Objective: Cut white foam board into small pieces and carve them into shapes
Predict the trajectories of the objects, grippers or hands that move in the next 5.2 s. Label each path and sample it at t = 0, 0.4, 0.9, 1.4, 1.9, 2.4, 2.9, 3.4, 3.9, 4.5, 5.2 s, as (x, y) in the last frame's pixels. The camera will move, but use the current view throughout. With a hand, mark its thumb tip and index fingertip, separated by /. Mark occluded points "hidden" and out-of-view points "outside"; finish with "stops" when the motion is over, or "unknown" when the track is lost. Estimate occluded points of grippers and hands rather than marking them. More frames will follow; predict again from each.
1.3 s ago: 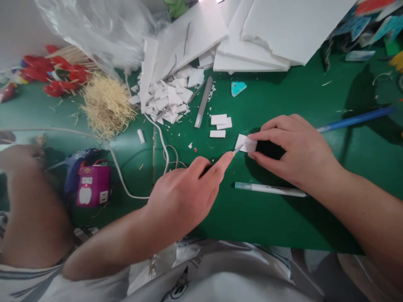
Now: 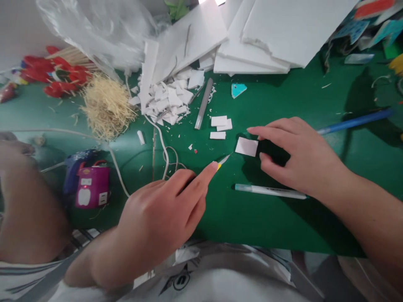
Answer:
yellow utility knife: (219, 165) (227, 165) (229, 163) (230, 162) (231, 161) (231, 160) (231, 160) (226, 164) (223, 166) (222, 167) (229, 163)
left hand: (201, 185)/(216, 165) (210, 182)/(223, 163) (212, 183)/(225, 164) (215, 181)/(226, 161) (214, 182)/(226, 163) (216, 181)/(226, 162) (212, 181)/(225, 163) (206, 182)/(221, 166) (199, 184)/(216, 167) (200, 185)/(216, 168) (210, 182)/(223, 164)
right hand: (261, 150)/(244, 136) (252, 151)/(239, 136) (247, 152)/(241, 137) stops

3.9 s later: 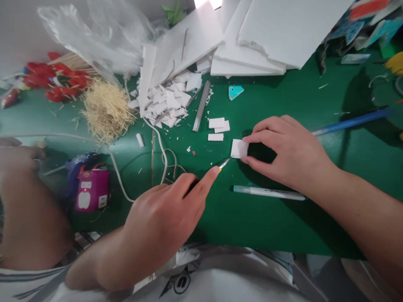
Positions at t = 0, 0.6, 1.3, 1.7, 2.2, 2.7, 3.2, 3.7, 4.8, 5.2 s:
yellow utility knife: (220, 168) (219, 169) (227, 165) (228, 164) (225, 166) (221, 169) (219, 170) (220, 169) (234, 159) (214, 181)
left hand: (197, 187)/(213, 169) (198, 187)/(214, 170) (207, 184)/(220, 166) (211, 184)/(225, 166) (208, 187)/(221, 167) (204, 190)/(219, 170) (203, 188)/(214, 170) (207, 187)/(219, 165) (207, 185)/(227, 165) (208, 187)/(234, 160)

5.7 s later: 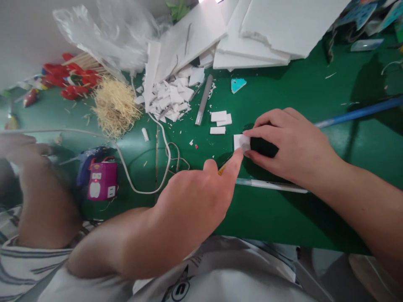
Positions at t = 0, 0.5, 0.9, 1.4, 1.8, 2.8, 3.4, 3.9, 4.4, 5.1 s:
yellow utility knife: (221, 170) (220, 170) (218, 172) (213, 173) (209, 176) (220, 145) (233, 148) (239, 147) (214, 172) (217, 173)
left hand: (209, 180)/(238, 152) (206, 182)/(236, 151) (206, 180)/(236, 151) (205, 179)/(232, 153) (202, 180)/(228, 157) (194, 174)/(216, 148) (207, 175)/(229, 154) (211, 174)/(232, 153) (214, 174)/(233, 153) (213, 176)/(235, 152)
right hand: (247, 146)/(243, 139) (247, 146)/(244, 141) (247, 146)/(244, 140) (246, 146)/(244, 139) (246, 147)/(244, 139) (239, 151)/(243, 135) (251, 147)/(238, 129) (248, 146)/(235, 131) (245, 144)/(240, 142) (245, 145)/(241, 142)

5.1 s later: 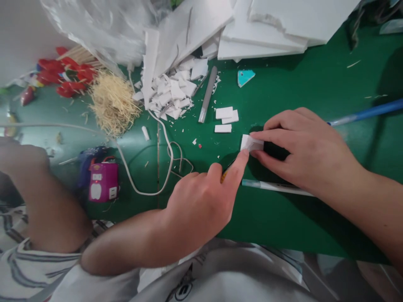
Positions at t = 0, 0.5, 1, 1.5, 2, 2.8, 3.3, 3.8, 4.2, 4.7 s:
yellow utility knife: (224, 176) (225, 178) (226, 176) (225, 179) (219, 182) (220, 178) (205, 209) stops
small white foam piece: (252, 143) (252, 143) (252, 143) (252, 144) (251, 143) (260, 139) (248, 149) (247, 151) (249, 153) (248, 154)
left hand: (218, 179)/(243, 153) (218, 181)/(242, 154) (219, 180)/(244, 153) (218, 183)/(241, 156) (211, 189)/(236, 161) (228, 181)/(226, 166) (249, 160)/(244, 163) (247, 162)/(243, 162) stops
right hand: (254, 145)/(249, 141) (254, 145)/(251, 145) (253, 144)/(249, 145) (254, 146)/(252, 148) (254, 146)/(252, 147) (263, 140)/(261, 133) (248, 151)/(251, 143) (244, 153)/(247, 145) (244, 156)/(244, 149) (245, 157)/(247, 153)

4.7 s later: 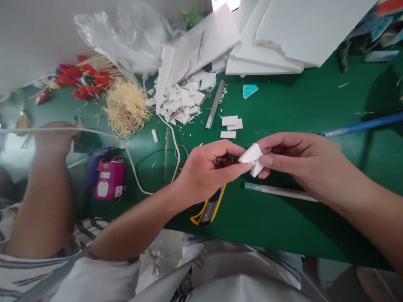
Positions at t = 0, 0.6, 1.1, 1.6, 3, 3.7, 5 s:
yellow utility knife: (211, 206) (211, 206) (211, 206) (211, 206) (211, 206) (226, 174) (244, 162)
small white foam piece: (253, 158) (253, 157) (251, 160) (251, 162) (273, 133) (274, 136) (280, 137)
left hand: (251, 166)/(248, 166) (251, 165)/(247, 166) (247, 167)/(240, 172) (247, 169)/(246, 169) (178, 109)/(173, 94) (215, 184)/(209, 184) (239, 169)/(248, 151)
right hand: (250, 160)/(252, 157) (248, 164)/(255, 155) (246, 167)/(254, 158) (242, 170)/(253, 162) (272, 133)/(277, 130) (275, 130)/(268, 123) (282, 143)/(273, 143)

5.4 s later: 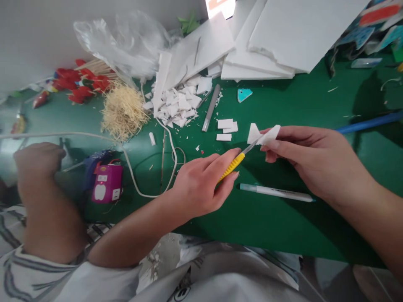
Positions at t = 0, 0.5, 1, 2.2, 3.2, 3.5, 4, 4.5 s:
yellow utility knife: (234, 164) (239, 163) (243, 166) (237, 169) (239, 171) (234, 166) (248, 150) (250, 151)
small white foam piece: (263, 136) (267, 137) (271, 136) (266, 139) (272, 134) (267, 139) (261, 144) (260, 144)
left hand: (233, 171)/(240, 153) (234, 173)/(248, 149) (237, 179)/(251, 152) (234, 179)/(246, 150) (234, 182)/(250, 154) (230, 176)/(245, 150) (226, 173)/(245, 154) (220, 172)/(245, 155)
right hand: (261, 142)/(260, 138) (255, 141)/(264, 143) (265, 140)/(269, 144) (262, 144)/(266, 147) (265, 136)/(267, 137) (268, 139)/(260, 137) (270, 150)/(257, 143) (266, 151)/(256, 146)

